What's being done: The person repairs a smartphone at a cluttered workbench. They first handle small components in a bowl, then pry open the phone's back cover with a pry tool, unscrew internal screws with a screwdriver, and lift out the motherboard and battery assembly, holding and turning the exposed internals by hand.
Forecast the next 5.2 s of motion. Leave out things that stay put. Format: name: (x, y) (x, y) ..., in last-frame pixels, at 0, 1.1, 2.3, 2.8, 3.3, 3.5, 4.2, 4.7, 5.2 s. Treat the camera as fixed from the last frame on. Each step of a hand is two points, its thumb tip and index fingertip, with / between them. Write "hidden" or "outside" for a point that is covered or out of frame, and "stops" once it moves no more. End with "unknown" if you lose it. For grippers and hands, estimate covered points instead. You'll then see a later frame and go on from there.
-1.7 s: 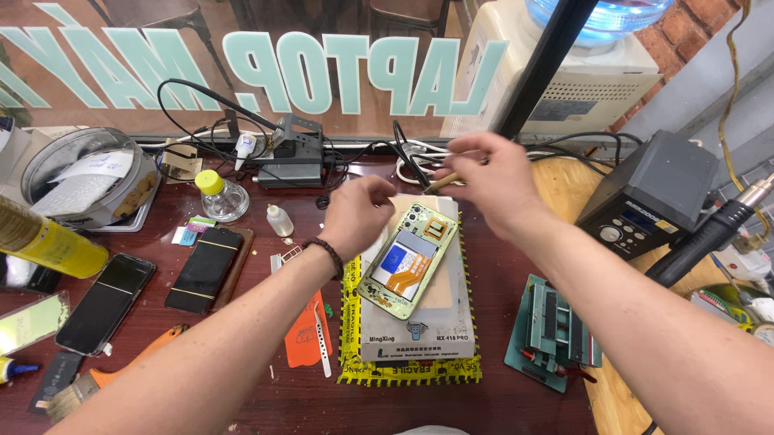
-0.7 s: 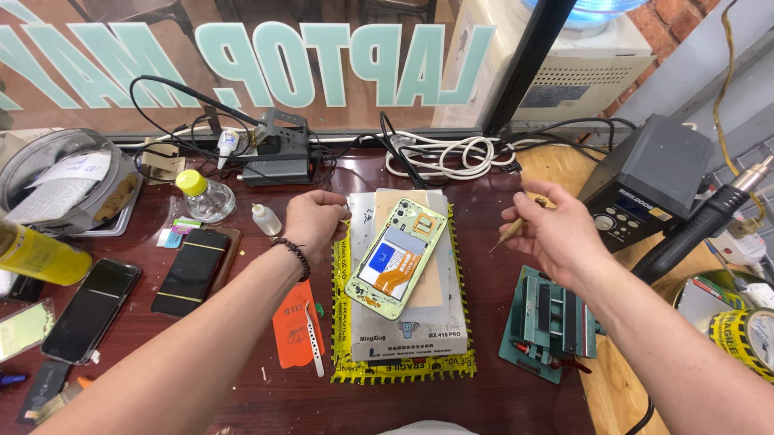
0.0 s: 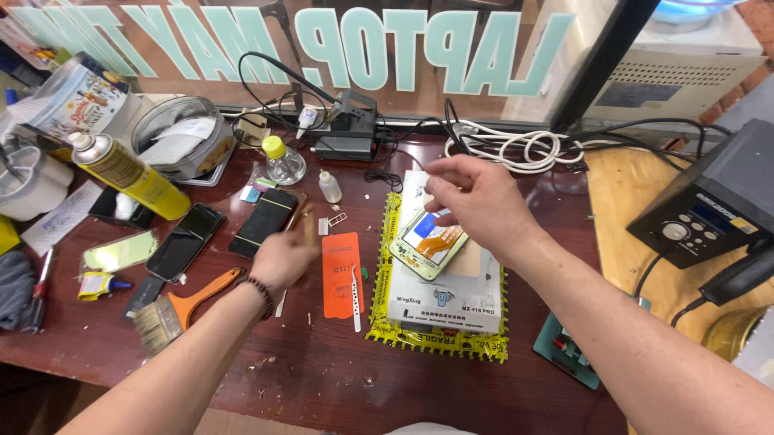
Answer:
small brass screwdriver: (296, 216) hidden (298, 262) stops
light green phone frame: (433, 239) (450, 220) (455, 202) (500, 208) (504, 210) (506, 218) (496, 237) (500, 232) (463, 233)
phone body with exposed battery and motherboard: (432, 238) (448, 221) (454, 205) (486, 206) (487, 203) (483, 207) (482, 211) (484, 221) (461, 235)
left hand: (317, 251)/(314, 256) (404, 214)/(422, 230) (428, 181)/(470, 196) (496, 238)/(502, 209) (497, 242)/(486, 187) (494, 250)/(481, 191) (478, 259)/(479, 183) (484, 251)/(494, 191) (452, 224)/(487, 236)
right hand: (430, 182)/(424, 169) (435, 277)/(445, 248) (450, 256)/(458, 230) (516, 173)/(526, 126) (531, 165)/(537, 127) (534, 160)/(534, 136) (545, 182)/(536, 173) (556, 163)/(542, 166) (503, 176)/(501, 176)

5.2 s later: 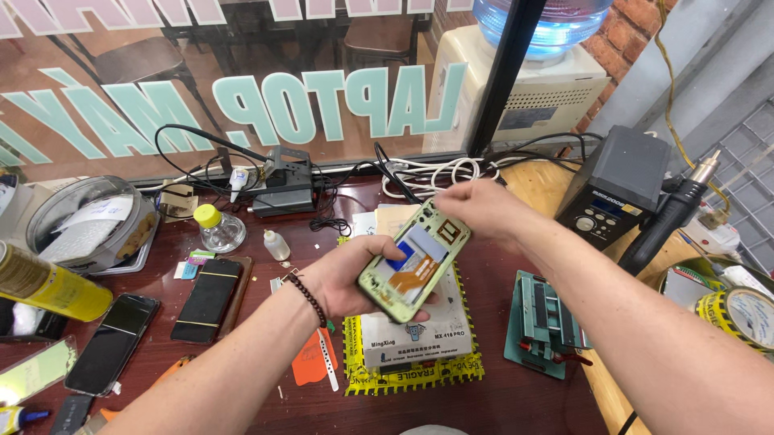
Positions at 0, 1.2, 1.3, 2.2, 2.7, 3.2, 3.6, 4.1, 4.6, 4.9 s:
light green phone frame: (414, 261) (412, 250) (412, 250) (411, 249) (411, 248) (415, 243) (366, 211) (358, 207) (287, 226) (236, 252)
phone body with exposed battery and motherboard: (412, 263) (415, 284) (411, 284) (408, 279) (407, 278) (407, 268) stops
left hand: (404, 255)/(435, 259) (410, 277)/(387, 239) (411, 277)/(386, 239) (412, 275)/(386, 236) (411, 272)/(385, 236) (405, 264)/(379, 232) (334, 198)/(369, 226) (325, 196)/(379, 219) (273, 217)/(334, 231) (219, 255)/(276, 255)
right hand: (436, 204)/(434, 204) (466, 246)/(462, 253) (455, 255)/(450, 258) (438, 257)/(433, 266) (431, 259)/(428, 270) (433, 250)/(430, 249) (468, 222)/(461, 223) (405, 209)/(400, 211) (354, 218)/(354, 222) (327, 239)/(327, 247)

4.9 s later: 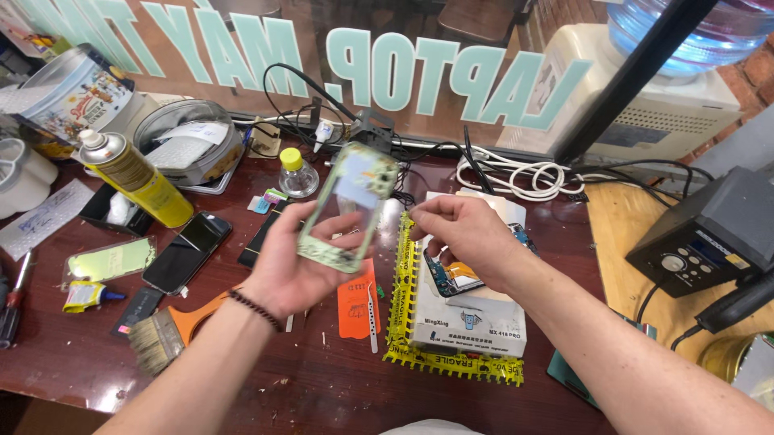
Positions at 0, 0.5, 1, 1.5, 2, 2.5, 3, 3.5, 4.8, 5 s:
light green phone frame: (348, 208) (273, 252) (342, 277) (403, 281) stops
phone body with exposed battery and motherboard: (476, 261) (476, 261) (476, 261) (476, 261) (483, 260) (501, 235) (508, 197) (516, 196) (509, 223) (513, 226)
left hand: (311, 206)/(358, 219) (249, 251)/(283, 266) (312, 273)/(329, 285) (402, 252)/(401, 255) (443, 260)/(438, 254) (474, 235)/(483, 234) (484, 214)/(489, 205) (502, 238)/(497, 206) (491, 198)/(500, 194) (495, 201)/(505, 199)
right hand: (417, 217)/(411, 225) (425, 233)/(416, 232) (460, 235)/(448, 230) (555, 246)/(550, 247) (542, 253)/(536, 249) (568, 193)/(550, 188) (530, 248)/(519, 227) (515, 242)/(509, 229) (536, 230)/(515, 232) (542, 224)/(521, 223)

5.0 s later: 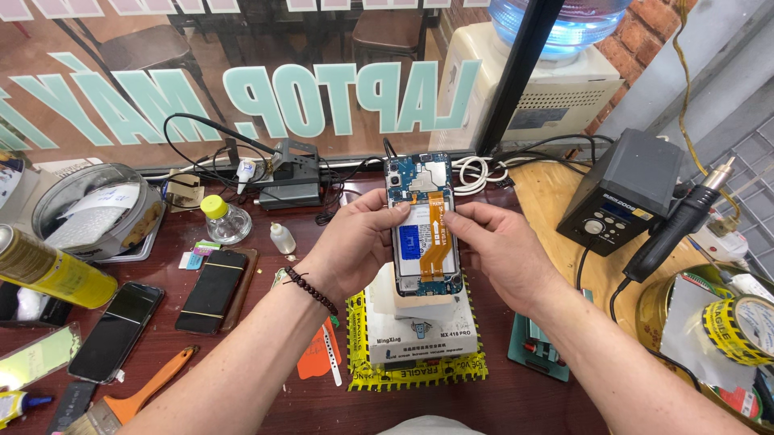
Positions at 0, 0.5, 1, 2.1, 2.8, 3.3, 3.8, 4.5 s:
phone body with exposed battery and motherboard: (423, 224) (428, 228) (426, 224) (425, 225) (432, 230) (415, 209) (423, 212) (426, 217)
left hand: (405, 203)/(414, 199) (408, 208)/(419, 200) (411, 206)/(423, 195) (411, 217)/(421, 198) (422, 222)/(434, 202) (401, 207)/(406, 189) (410, 217)/(422, 212) (415, 230)/(421, 227)
right hand: (450, 215)/(434, 218) (450, 208)/(438, 217) (451, 202)/(438, 213) (450, 208)/(456, 185) (437, 206)/(438, 167) (447, 206)/(441, 187) (450, 202)/(444, 182) (461, 191)/(445, 185)

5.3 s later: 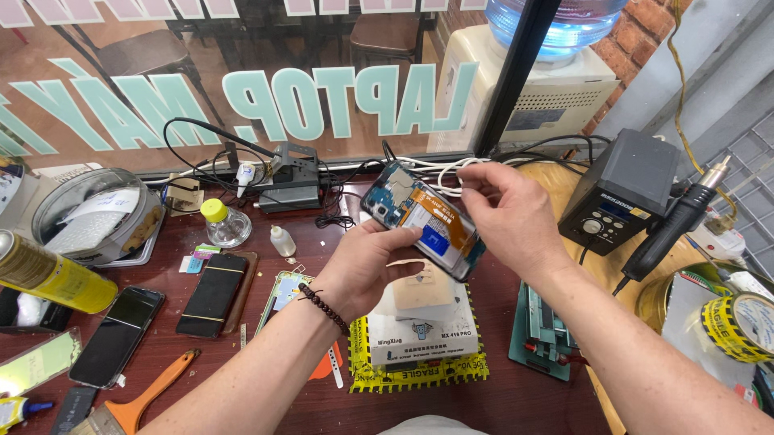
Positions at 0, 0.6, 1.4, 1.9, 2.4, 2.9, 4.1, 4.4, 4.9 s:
phone body with exposed battery and motherboard: (424, 221) (426, 230) (427, 234) (419, 238) (421, 247) (419, 239) (418, 238) (415, 238) (410, 231)
left hand: (416, 230)/(420, 229) (431, 231)/(435, 228) (408, 214)/(420, 213) (416, 219)/(427, 211) (422, 229)/(430, 222) (415, 210)/(424, 208) (421, 230)/(427, 216) (415, 225)/(420, 215) (402, 215)/(409, 206)
right hand: (464, 191)/(457, 175) (426, 211)/(421, 174) (451, 172)/(443, 146) (436, 169)/(431, 161) (436, 180)/(436, 180) (436, 187)/(427, 168) (428, 210)/(432, 177) (430, 213)/(431, 186) (430, 223)/(421, 215)

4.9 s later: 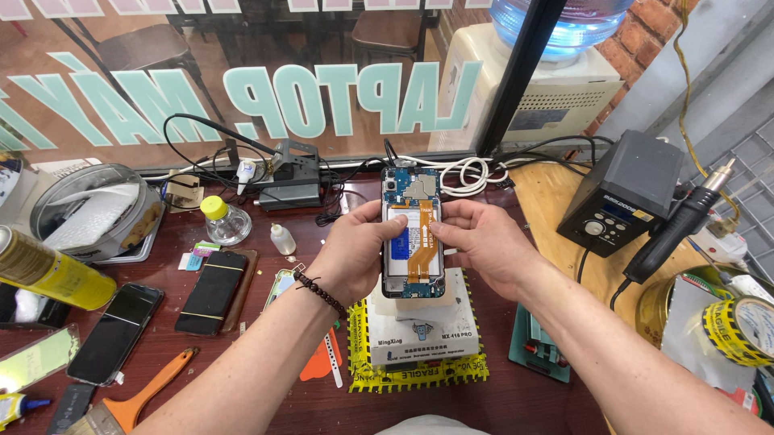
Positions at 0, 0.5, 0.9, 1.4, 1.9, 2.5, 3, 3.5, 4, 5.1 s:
phone body with exposed battery and motherboard: (412, 232) (413, 225) (418, 228) (420, 233) (418, 227) (414, 231) (427, 225) (426, 226) (421, 226) (420, 235)
left hand: (405, 216)/(412, 207) (397, 205)/(406, 204) (412, 203)/(418, 201) (421, 213)/(421, 204) (419, 209)/(422, 201) (426, 220)/(419, 201) (408, 209)/(420, 194) (404, 209)/(420, 194) (405, 202)/(414, 194) (436, 227)/(423, 208)
right hand: (433, 224)/(424, 216) (437, 218)/(428, 208) (436, 198)/(426, 198) (441, 205)/(441, 166) (440, 207)/(434, 165) (445, 197)/(446, 169) (448, 196)/(442, 183) (448, 198)/(441, 185) (445, 203)/(438, 185) (441, 202)/(436, 186)

